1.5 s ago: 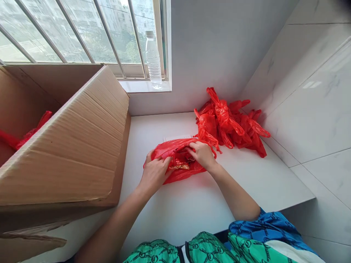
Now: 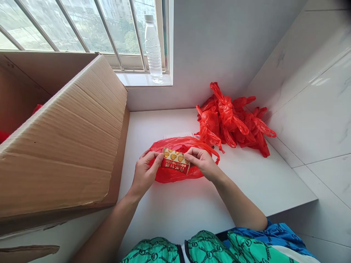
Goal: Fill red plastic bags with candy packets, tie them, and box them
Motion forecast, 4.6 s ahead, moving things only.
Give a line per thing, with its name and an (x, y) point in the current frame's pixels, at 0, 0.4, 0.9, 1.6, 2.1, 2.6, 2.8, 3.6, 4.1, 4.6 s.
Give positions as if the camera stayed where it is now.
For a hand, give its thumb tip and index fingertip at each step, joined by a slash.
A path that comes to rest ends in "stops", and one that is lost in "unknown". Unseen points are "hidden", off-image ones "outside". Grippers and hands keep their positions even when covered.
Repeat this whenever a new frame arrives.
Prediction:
red and yellow candy packet: (176, 161) (178, 166) (178, 156) (177, 158) (174, 158) (173, 159) (173, 159) (172, 158) (173, 161) (191, 165)
left hand: (163, 155)/(162, 164) (165, 159)/(166, 165) (171, 164)/(171, 164) (165, 160)/(165, 154) (158, 156)/(158, 148) stops
right hand: (185, 155)/(187, 161) (179, 161)/(182, 167) (184, 152)/(182, 158) (181, 158)/(175, 155) (183, 156)/(177, 157) (184, 157)/(175, 155) (184, 157)/(176, 155) (185, 156)/(176, 153) (176, 169)/(175, 148) (195, 170)/(192, 161)

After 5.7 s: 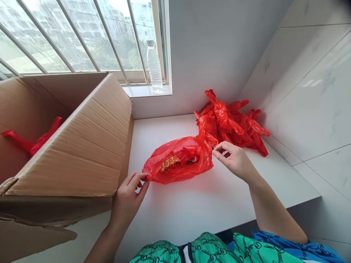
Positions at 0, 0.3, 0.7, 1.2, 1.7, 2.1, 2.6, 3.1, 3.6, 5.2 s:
red plastic bag with candy: (178, 160) (181, 159) (183, 154) (171, 142) (172, 158) (174, 155) (174, 158) (174, 156) (179, 161) (177, 168)
left hand: (149, 180)/(150, 178) (151, 166)/(149, 168) (150, 149)/(150, 150) (130, 114)/(136, 118) (175, 138)/(172, 126) (170, 131)/(173, 125) (173, 133)/(178, 131) (153, 135)/(152, 133) (175, 157)/(174, 149) (175, 152)/(176, 155)
right hand: (213, 153)/(215, 157) (212, 157)/(215, 154) (216, 150)/(223, 154) (208, 105)/(204, 104) (170, 139)/(163, 135) (180, 135)/(177, 139) (180, 139)/(175, 140) (205, 167)/(206, 168) (187, 160)/(179, 142) (191, 175)/(185, 177)

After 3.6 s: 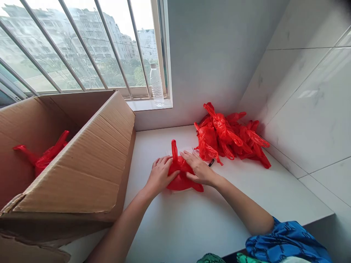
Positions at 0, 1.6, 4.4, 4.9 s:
red plastic bag with candy: (180, 174) (179, 182) hidden hidden
right hand: (188, 173)/(180, 155) (193, 190)/(187, 191) unknown

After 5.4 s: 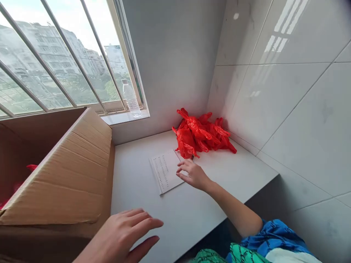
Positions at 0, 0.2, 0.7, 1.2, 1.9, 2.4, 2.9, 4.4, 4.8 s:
red plastic bag with candy: (186, 142) (186, 142) (182, 144) (175, 149) (178, 157) (186, 158) (186, 157) (184, 159) (184, 160)
right hand: (177, 173)/(177, 173) (181, 150)/(181, 150) (179, 137)/(181, 139) (180, 132)/(180, 137) (184, 141)/(186, 147) (185, 142)/(191, 148) (183, 145)/(189, 149) stops

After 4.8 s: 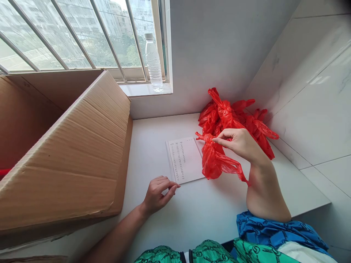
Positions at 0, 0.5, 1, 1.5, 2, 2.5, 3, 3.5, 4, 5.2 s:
red plastic bag with candy: (213, 157) (191, 161) (191, 164) (187, 159) (190, 163) (195, 161) (196, 161) (187, 163) (188, 160) (190, 158)
red and black candy packet: hidden hidden hidden hidden hidden hidden hidden (178, 167) (178, 167) (178, 154)
left hand: (175, 187)/(179, 189) (167, 161)/(170, 159) (186, 153)/(187, 149) (177, 158)/(176, 148) (165, 167)/(166, 165) (171, 184)/(175, 190) (197, 178)/(194, 172) (176, 175)/(170, 161) (180, 167)/(181, 161) (173, 153)/(176, 144)
right hand: (214, 139)/(218, 146) (206, 154)/(202, 154) (192, 151)/(186, 144) (202, 153)/(198, 147) (212, 152)/(211, 153) (224, 144)/(224, 138) (223, 165)/(224, 155) (204, 170)/(204, 163) (204, 152)/(202, 150) (192, 150)/(193, 152)

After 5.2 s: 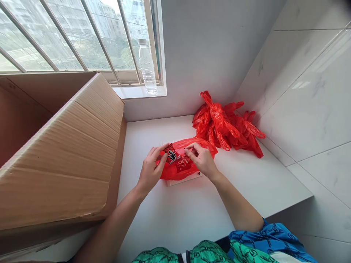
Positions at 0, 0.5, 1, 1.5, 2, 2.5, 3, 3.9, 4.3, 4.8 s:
red and black candy packet: (172, 154) (188, 148) (186, 149) (186, 149) (186, 149) (186, 149) (186, 149) (186, 149) (187, 153) hidden
left hand: (167, 154)/(170, 145) (177, 163)/(180, 162) (177, 162)/(179, 159) (174, 157)/(172, 153) (174, 164)/(177, 161) (169, 162)/(173, 160) (171, 159)/(175, 154) (159, 172)/(155, 166) (142, 151)/(143, 151) (149, 128)/(139, 112)
right hand: (186, 151)/(186, 153) (192, 153)/(189, 150) (186, 157)/(184, 159) (188, 153)/(192, 159) (190, 157)/(187, 152) (190, 157)/(190, 151) (183, 156)/(181, 160) (202, 160)/(205, 157) (203, 157)/(213, 159) (209, 116)/(202, 112)

